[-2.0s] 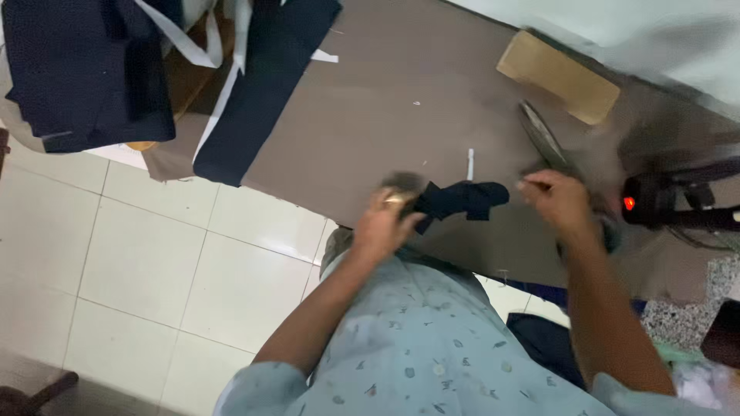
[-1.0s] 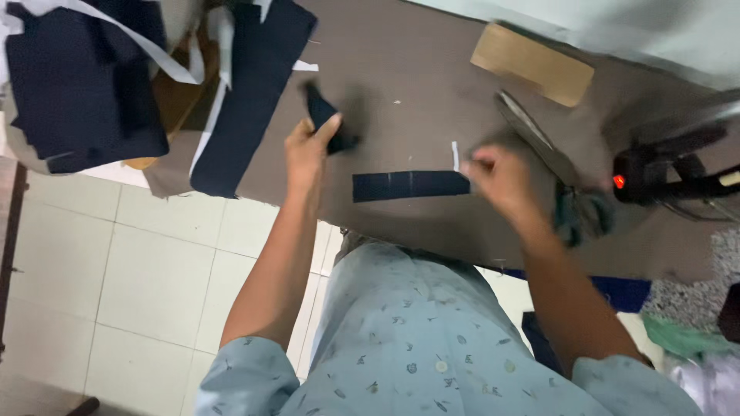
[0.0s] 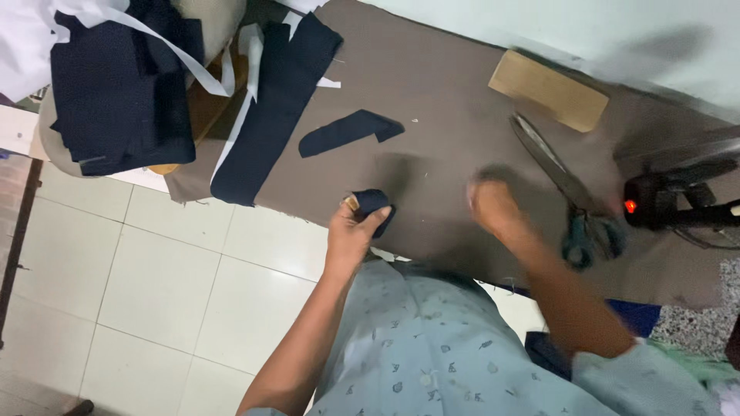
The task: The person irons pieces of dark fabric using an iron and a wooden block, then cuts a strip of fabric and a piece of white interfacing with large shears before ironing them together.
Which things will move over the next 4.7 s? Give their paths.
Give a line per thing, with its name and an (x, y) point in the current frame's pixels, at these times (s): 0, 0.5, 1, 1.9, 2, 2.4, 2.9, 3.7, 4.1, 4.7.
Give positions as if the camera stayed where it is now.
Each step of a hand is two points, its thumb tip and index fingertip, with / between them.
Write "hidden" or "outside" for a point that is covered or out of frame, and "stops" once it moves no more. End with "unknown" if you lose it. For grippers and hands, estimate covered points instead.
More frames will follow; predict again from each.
narrow folded navy fabric strip: (373, 208) (462, 215) (422, 205) (446, 209) (451, 212) (453, 215) (455, 215) (449, 213) (449, 214) (433, 210)
large blue-handled shears: (571, 188) (557, 179) (484, 119) stops
steam iron with black handle: (682, 185) (682, 185) (682, 185) (682, 185) (682, 185) (682, 185) (682, 185) (693, 184) (569, 266) (529, 248)
left hand: (386, 211)/(377, 203) (453, 208)/(443, 194) (347, 193)/(343, 187) (456, 235)/(468, 210) (465, 245)/(469, 214) (474, 255)/(467, 214) (488, 259)/(479, 215) (489, 258)/(484, 218) (490, 261)/(484, 219) (469, 253)/(456, 210)
right hand: (473, 202)/(479, 205) (551, 195)/(568, 181) (476, 180)/(477, 178) (491, 225)/(489, 226) (494, 226)/(486, 225) (502, 237)/(490, 228) (503, 239)/(495, 223) (678, 194)/(705, 202) (562, 245)/(579, 258) (508, 236)/(533, 237)

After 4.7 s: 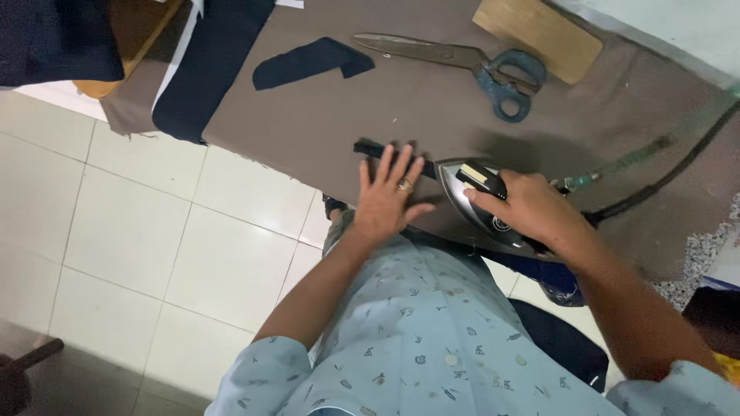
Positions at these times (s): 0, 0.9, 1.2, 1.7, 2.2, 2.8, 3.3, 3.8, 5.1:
narrow folded navy fabric strip: (397, 156) (377, 155) (370, 154) (358, 149) (348, 144) stops
wooden block: (538, 37) (538, 37) (538, 37) (538, 37) (538, 37) (538, 37) (549, 42) (303, 62) (329, 136)
steam iron with black handle: (491, 202) (447, 178) (436, 173) (421, 163) (407, 159) (400, 152) (458, 148) (396, 136) (439, 169)
left hand: (432, 207)/(423, 160) (355, 147)/(352, 152) (358, 147)/(352, 148) (353, 152)/(348, 150) (317, 146)/(312, 145) (371, 40)/(363, 38) (521, 33)/(534, 21) (305, 59)/(307, 53) (321, 152)/(339, 125)
right hand: (470, 187)/(499, 192) (426, 182)/(456, 165) (414, 176)/(442, 159) (393, 170)/(422, 152) (378, 167)/(409, 148) (368, 170)/(391, 151) (382, 147)/(384, 138) (350, 159)/(384, 141) (423, 174)/(436, 168)

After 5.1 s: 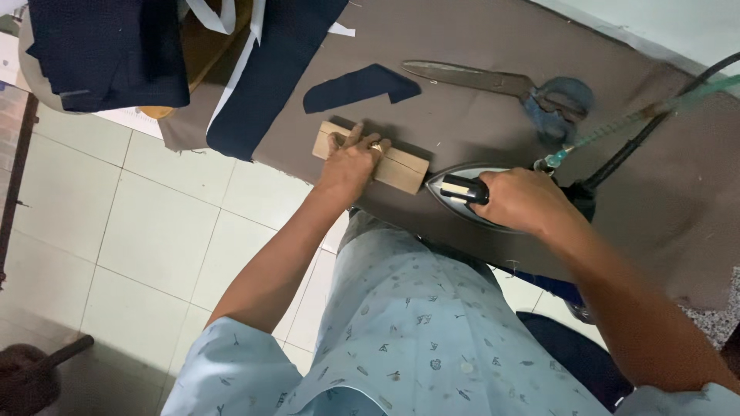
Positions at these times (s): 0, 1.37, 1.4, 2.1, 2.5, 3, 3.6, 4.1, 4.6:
narrow folded navy fabric strip: (396, 169) (396, 169) (396, 169) (396, 169) (396, 169) (424, 176) (442, 181) (457, 186) (500, 162)
wooden block: (371, 157) (449, 183) (452, 185) (458, 186) (462, 186) (482, 187) (410, 167) (441, 107) (441, 107)
steam iron with black handle: (488, 196) (570, 225) (573, 226) (675, 184) (667, 187) stops
left hand: (367, 175)/(385, 149) (451, 192)/(463, 167) (455, 185)/(465, 169) (465, 202)/(473, 170) (447, 207)/(461, 149) (426, 213)/(416, 161) (340, 162)/(320, 139) (421, 165)/(423, 159) (502, 170)/(489, 158)
right hand: (474, 203)/(483, 195) (567, 242)/(578, 232) (570, 243)/(581, 233) (656, 211)/(677, 191) (460, 207)/(466, 175) (491, 217)/(489, 193) (420, 196)/(416, 170) (487, 198)/(493, 181) (540, 155)/(537, 103)

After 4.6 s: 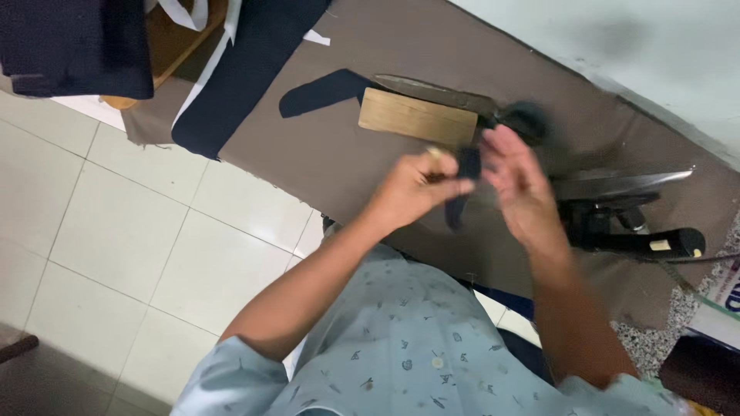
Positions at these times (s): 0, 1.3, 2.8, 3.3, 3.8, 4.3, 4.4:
narrow folded navy fabric strip: (462, 183) (318, 164) (324, 171) (321, 173) (317, 172) (340, 176) (337, 174)
large blue-handled shears: (480, 106) (502, 221) (462, 226) (416, 296) (377, 272) (512, 213) (511, 197)
left hand: (465, 190)/(454, 178) (360, 213)/(348, 174) (300, 176)/(292, 168) (324, 210)/(310, 161) (347, 223)/(348, 174) (310, 182)/(310, 173) (311, 183)/(310, 171)
right hand: (497, 179)/(499, 130) (500, 270)/(508, 280) (484, 281)/(487, 277) (418, 356)/(412, 341) (354, 316)/(364, 301) (482, 257)/(502, 256) (476, 245)/(500, 238)

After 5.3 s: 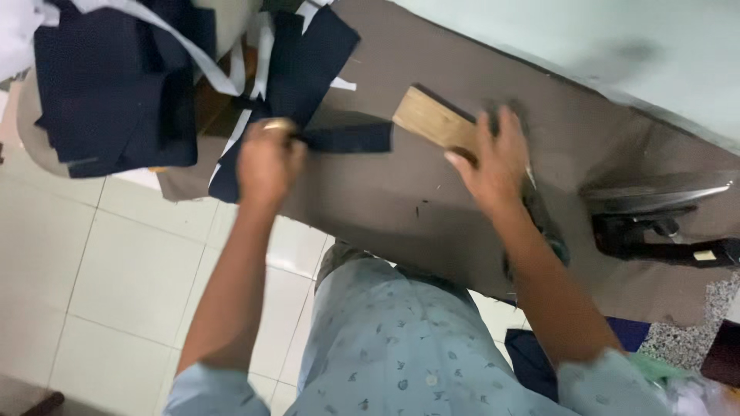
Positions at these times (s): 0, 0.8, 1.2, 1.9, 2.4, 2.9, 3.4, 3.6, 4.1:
navy fabric piece with rounded end: (345, 139) (454, 220) (416, 213) stops
steam iron with black handle: (657, 223) (657, 223) (657, 219) (386, 211) (397, 220) (467, 251) (529, 283) (623, 278) (658, 243)
long white interfacing piece: hidden hidden hidden hidden hidden hidden (250, 9) (353, 102) (425, 196)
left hand: (297, 143)/(292, 131) (422, 204)/(413, 201) (335, 188)/(327, 179) (309, 242)/(305, 233) (278, 175)/(274, 170) (263, 72)/(269, 78) (219, 23)/(214, 24) (326, 111)/(322, 123) (367, 168)/(419, 173)
right hand: (453, 156)/(484, 114) (541, 222)/(538, 213) (651, 230)/(669, 240) (343, 208)/(376, 198) (368, 225)/(399, 210) (447, 242)/(471, 242) (516, 276)/(529, 280) (627, 259)/(642, 254) (665, 250)/(675, 263)

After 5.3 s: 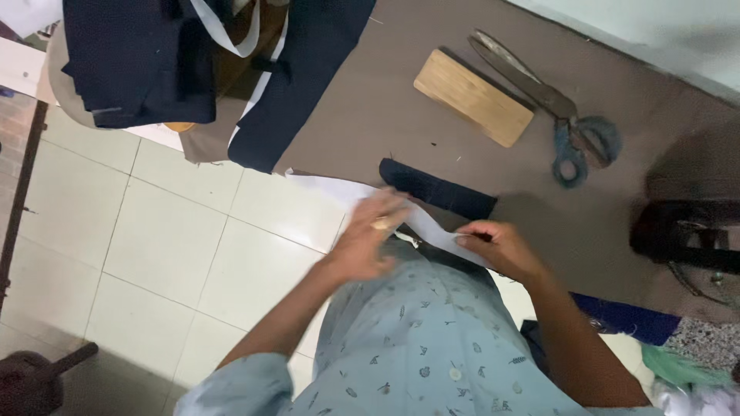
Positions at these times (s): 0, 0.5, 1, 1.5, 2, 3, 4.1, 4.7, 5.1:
steam iron with black handle: (687, 220) (687, 220) (687, 220) (687, 220) (687, 220) (687, 220) (718, 239) (455, 221) (409, 193)
long white interfacing piece: (419, 220) (464, 248) (483, 209) (485, 198) (498, 186) (495, 189) (498, 200) (484, 186) (481, 182)
left hand: (390, 256)/(413, 211) (387, 240)/(379, 233) (382, 175)/(379, 163) (382, 172)/(376, 158) (379, 169)/(374, 156) (373, 169)/(367, 155) (433, 237)/(430, 189) (408, 220)/(396, 173) (335, 186)/(307, 155)
right hand: (459, 242)/(454, 237) (546, 266)/(546, 267) (555, 232)/(561, 234) (566, 213)/(574, 214) (522, 193)/(535, 176) (448, 239)/(467, 205) (730, 230)/(724, 260) (422, 208)/(457, 216) (371, 185)/(405, 184)

